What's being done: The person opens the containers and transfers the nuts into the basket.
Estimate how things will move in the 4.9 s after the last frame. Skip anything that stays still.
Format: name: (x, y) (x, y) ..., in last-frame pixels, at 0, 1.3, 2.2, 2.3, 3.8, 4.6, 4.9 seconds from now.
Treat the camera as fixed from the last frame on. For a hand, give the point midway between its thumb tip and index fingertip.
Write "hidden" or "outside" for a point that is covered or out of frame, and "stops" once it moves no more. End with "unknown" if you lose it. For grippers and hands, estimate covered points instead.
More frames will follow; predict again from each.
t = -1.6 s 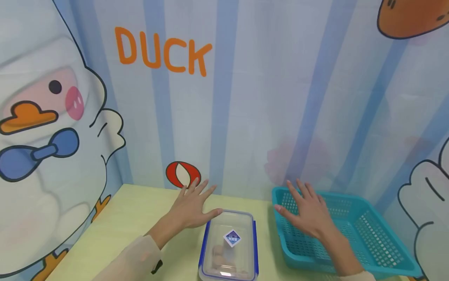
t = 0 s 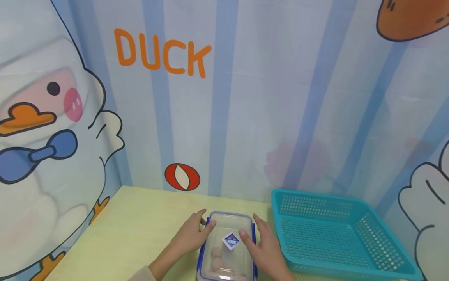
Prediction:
left hand: (212, 210) (213, 219) stops
right hand: (245, 215) (246, 223) (246, 223) (246, 223) (249, 227) (246, 232) (245, 234)

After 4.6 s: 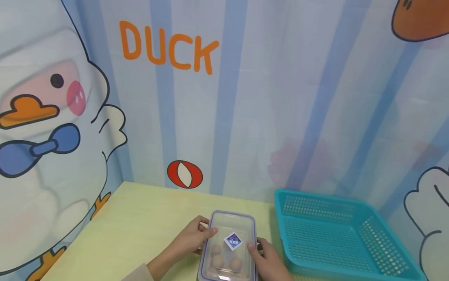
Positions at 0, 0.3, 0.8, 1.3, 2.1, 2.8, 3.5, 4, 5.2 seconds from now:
clear plastic lid with blue rim: (230, 245) (230, 245) (230, 245) (231, 241) (210, 207) (183, 187) (158, 215) (146, 230) (148, 243)
left hand: (215, 219) (215, 221) (213, 225) (212, 220) (190, 184) (155, 168) (142, 197) (134, 214) (136, 225)
right hand: (248, 232) (248, 234) (251, 234) (252, 229) (234, 202) (213, 188) (186, 213) (174, 228) (172, 233)

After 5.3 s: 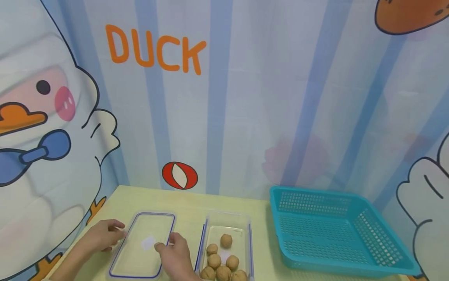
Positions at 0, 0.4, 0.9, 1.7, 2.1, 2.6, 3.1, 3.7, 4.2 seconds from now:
left hand: (135, 223) (161, 212) (196, 213) (210, 217) stops
right hand: (168, 231) (184, 219) (215, 216) (223, 225) (223, 231) (223, 232) (223, 234) (223, 232) (222, 230)

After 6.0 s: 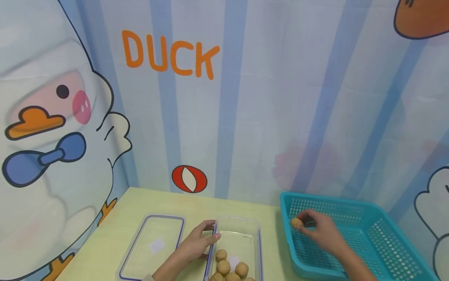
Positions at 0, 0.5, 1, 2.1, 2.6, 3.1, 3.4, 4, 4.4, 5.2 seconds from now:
round brown walnut: (296, 223) (295, 224) (295, 225) (350, 271) stops
round brown walnut: (221, 255) (221, 255) (221, 255) (221, 255) (221, 255) (221, 257) (222, 255) (250, 237) (281, 218) (294, 221)
right hand: (289, 216) (288, 218) (287, 218) (225, 234) (220, 242) (220, 248) (221, 247) (246, 230) (275, 212) (286, 214)

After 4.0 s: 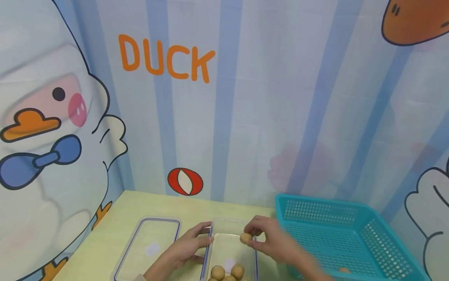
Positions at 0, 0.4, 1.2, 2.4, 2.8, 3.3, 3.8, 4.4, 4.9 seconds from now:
round brown walnut: (246, 238) (276, 219) (289, 222) hidden (314, 264) stops
right hand: (242, 231) (270, 213) (281, 215) (255, 219) (222, 244) (213, 255) (213, 259) stops

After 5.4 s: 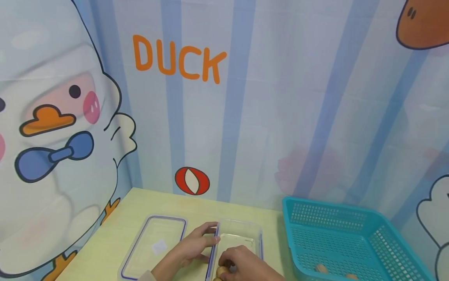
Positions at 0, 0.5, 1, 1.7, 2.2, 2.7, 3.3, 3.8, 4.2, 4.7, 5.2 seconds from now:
round brown walnut: (222, 272) (223, 267) (245, 251) (289, 223) (297, 222) (296, 226) (299, 239) stops
right hand: (218, 261) (219, 255) (240, 239) (281, 214) (288, 214) (286, 217) (288, 211) (259, 222) (240, 245) (234, 259) (235, 261)

